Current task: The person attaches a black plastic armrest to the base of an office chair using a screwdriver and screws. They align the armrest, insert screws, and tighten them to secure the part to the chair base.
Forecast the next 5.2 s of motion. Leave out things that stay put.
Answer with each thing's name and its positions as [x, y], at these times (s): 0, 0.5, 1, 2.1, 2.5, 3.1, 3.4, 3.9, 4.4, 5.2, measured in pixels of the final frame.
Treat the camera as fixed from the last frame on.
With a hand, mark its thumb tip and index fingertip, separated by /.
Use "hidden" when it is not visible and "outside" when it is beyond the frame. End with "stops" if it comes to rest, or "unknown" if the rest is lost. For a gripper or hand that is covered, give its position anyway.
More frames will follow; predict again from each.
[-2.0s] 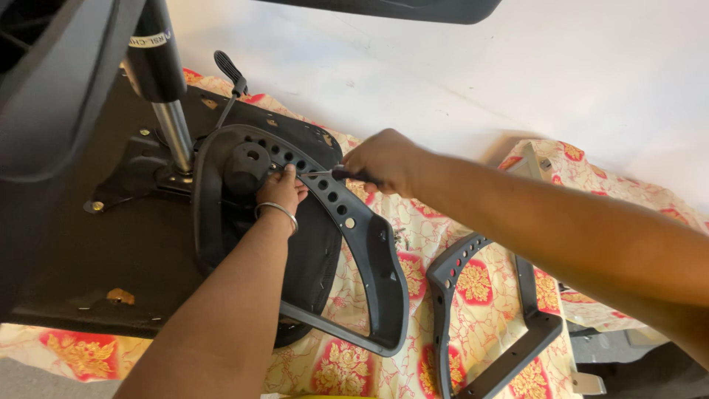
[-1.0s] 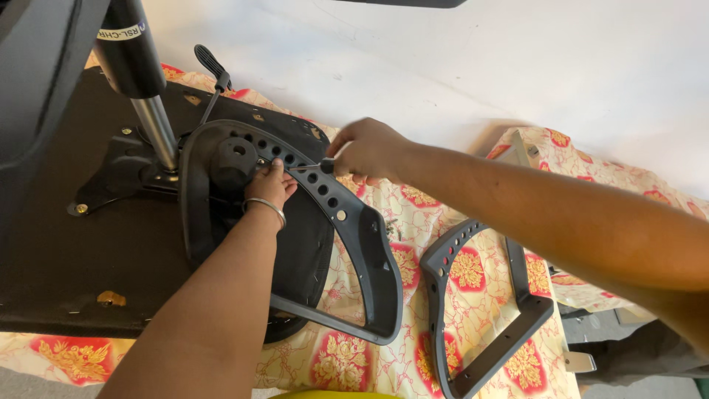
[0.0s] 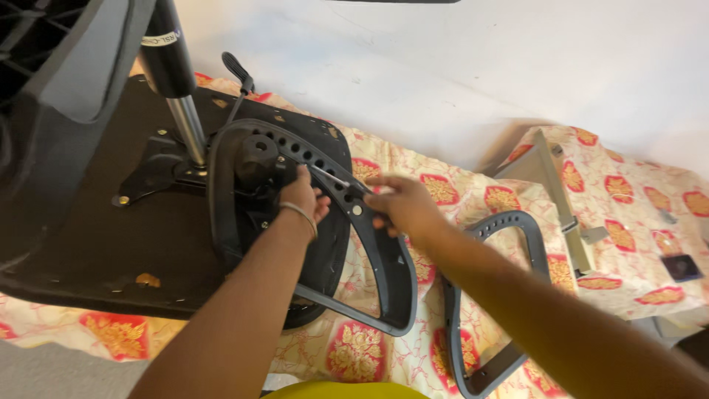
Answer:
black-handled screwdriver: [357, 191] [320, 268] [292, 274] [262, 293] [265, 289] [272, 290] [273, 290] [271, 292] [168, 321] [195, 279]
black plastic armrest: [343, 195] [348, 206] [351, 189] [335, 202] [331, 204] [330, 207] [330, 205] [326, 205] [327, 206] [338, 204]
small metal screw: hidden hidden hidden hidden hidden [367, 227] [367, 225] [368, 226] [352, 199] [227, 239]
left hand: [301, 167]/[316, 184] [316, 228]/[322, 225] [311, 235]/[294, 234] [284, 279]/[259, 273] [281, 281]/[253, 274] [286, 282]/[256, 274] [286, 283]/[257, 276] [285, 284]/[253, 270] [159, 276]/[152, 284] [200, 232]/[208, 245]
right hand: [369, 201]/[367, 184] [392, 273]/[386, 259] [406, 245]/[401, 230] [359, 267]/[350, 233] [369, 237]/[363, 223] [375, 224]/[369, 222] [374, 224]/[369, 219] [376, 219]/[373, 216] [357, 198]/[353, 196] [231, 237]/[228, 241]

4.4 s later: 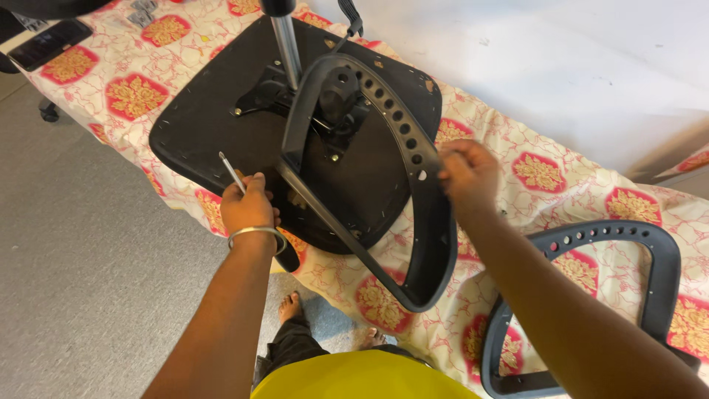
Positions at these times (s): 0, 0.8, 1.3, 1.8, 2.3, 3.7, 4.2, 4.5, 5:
black-handled screwdriver: [259, 212] [289, 192] [292, 195] [295, 196] [294, 194] [354, 186] [349, 190] [318, 206] [319, 205]
black plastic armrest: [412, 158] [423, 160] [424, 162] [424, 161] [424, 161] [427, 147] [430, 162] stops
small metal screw: [441, 157] [320, 169] [321, 171] [320, 170] [323, 175] hidden hidden hidden hidden
left hand: [259, 176]/[258, 183] [300, 156]/[304, 168] [304, 157]/[303, 171] [304, 157]/[305, 171] [304, 155]/[303, 170] [303, 156]/[307, 169] [312, 154]/[314, 168] stops
right hand: [447, 157]/[444, 154] [323, 168]/[321, 171] [324, 170]/[323, 174] [321, 171]/[324, 171] [324, 178]/[326, 174] [388, 194]/[393, 166] [346, 209]/[354, 194] [323, 242]/[325, 226] [324, 241]/[325, 225]

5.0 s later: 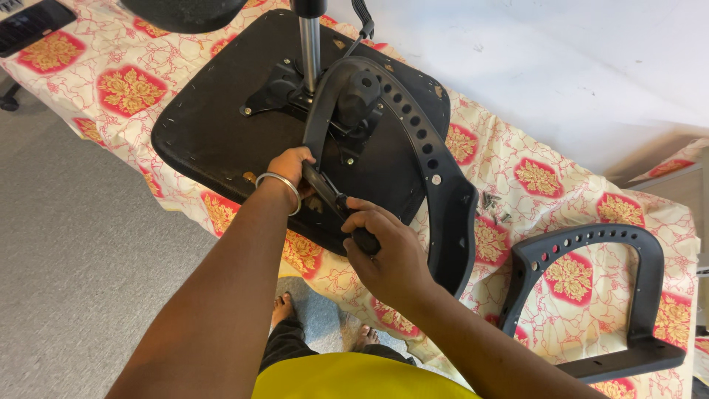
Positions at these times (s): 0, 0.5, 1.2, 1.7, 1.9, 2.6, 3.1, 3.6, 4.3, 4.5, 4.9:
black-handled screwdriver: [345, 206] [345, 204] [343, 203] [343, 199] [343, 199] [348, 140] [341, 175] [329, 172] [329, 139] [310, 137] [285, 116]
black plastic armrest: [428, 164] [428, 165] [428, 164] [427, 165] [427, 165] [448, 164] [427, 161] [426, 162] [437, 149] [425, 159] [427, 153]
right hand: [349, 243]/[351, 226] [350, 242]/[350, 225] [349, 239]/[350, 224] [346, 230]/[351, 219] [344, 228]/[350, 215] [354, 138]/[359, 102] [348, 185]/[354, 166] [335, 182]/[340, 159] [319, 146]/[335, 113] [311, 152]/[300, 108] [278, 128]/[265, 81]

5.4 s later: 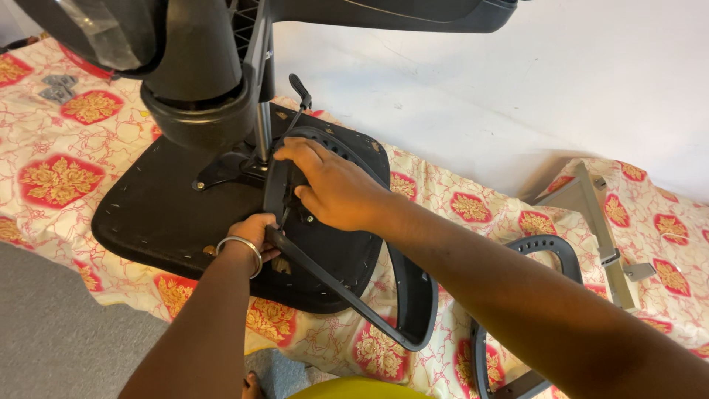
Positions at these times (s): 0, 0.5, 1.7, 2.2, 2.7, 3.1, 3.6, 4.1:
black-handled screwdriver: [294, 186] [287, 193] [292, 187] [284, 181] [285, 185] [288, 185] [295, 192] [274, 199]
black plastic armrest: [376, 184] [374, 181] [385, 218] [390, 224] [381, 208] [382, 211] [388, 219] [376, 188]
right hand: [299, 192]/[280, 155] [285, 195]/[264, 162] [295, 191]/[304, 163] [282, 191]/[299, 160] [291, 188]/[280, 168] [290, 192]/[277, 164] [299, 202]/[282, 172] [273, 213]/[257, 183]

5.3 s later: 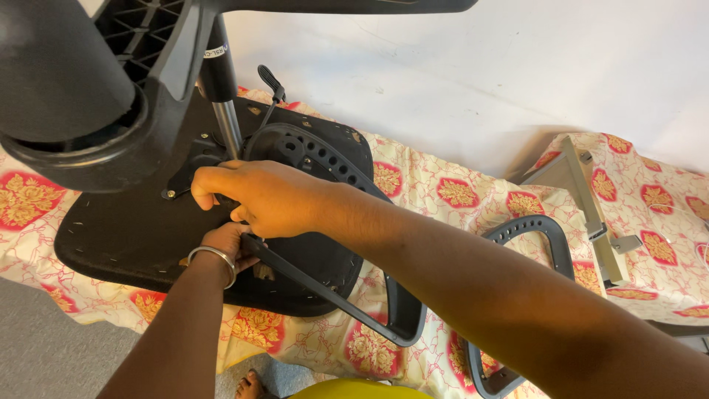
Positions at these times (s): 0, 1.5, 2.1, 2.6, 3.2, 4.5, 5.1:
black-handled screwdriver: [228, 206] [247, 183] [262, 183] [275, 189] [258, 189] [258, 194] [268, 195]
black plastic armrest: [368, 187] [342, 158] [365, 176] [367, 181] [371, 192] [359, 181] [368, 190]
left hand: [252, 228]/[257, 231] [261, 219]/[261, 231] [263, 218]/[264, 228] [264, 220]/[265, 229] [261, 220]/[262, 228] [258, 222]/[259, 232] [257, 227]/[261, 230]
right hand: [241, 221]/[214, 203] [249, 194]/[215, 161] [263, 197]/[243, 180] [277, 204]/[255, 186] [257, 208]/[244, 175] [255, 204]/[236, 162] [270, 210]/[240, 173]

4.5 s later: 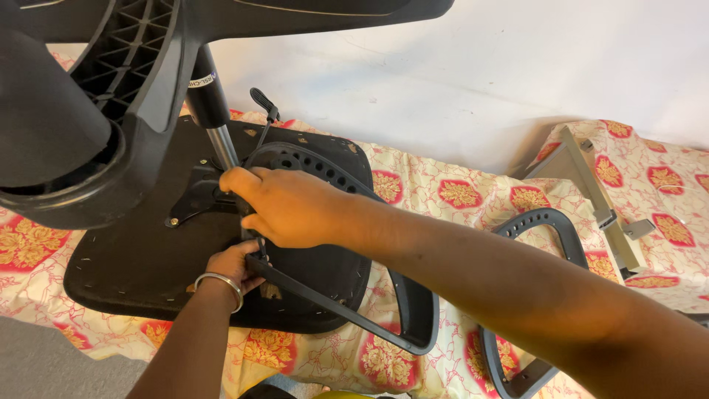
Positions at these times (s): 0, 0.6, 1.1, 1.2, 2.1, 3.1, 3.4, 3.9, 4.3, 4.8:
black-handled screwdriver: [248, 215] [257, 215] [236, 223] [236, 217] [250, 217] [259, 223] [267, 229] [257, 232] [250, 236] [254, 247]
black plastic armrest: [357, 190] [366, 198] [374, 215] [374, 210] [370, 203] [362, 187] [355, 182] [354, 181] [402, 278] [405, 279]
right hand: [246, 225]/[223, 185] [261, 230]/[226, 196] [229, 251]/[210, 204] [242, 245]/[228, 199] [250, 235]/[227, 194] [240, 212]/[254, 174] [266, 218]/[264, 178] [235, 221]/[269, 191] [220, 229]/[290, 211] [230, 241]/[277, 216]

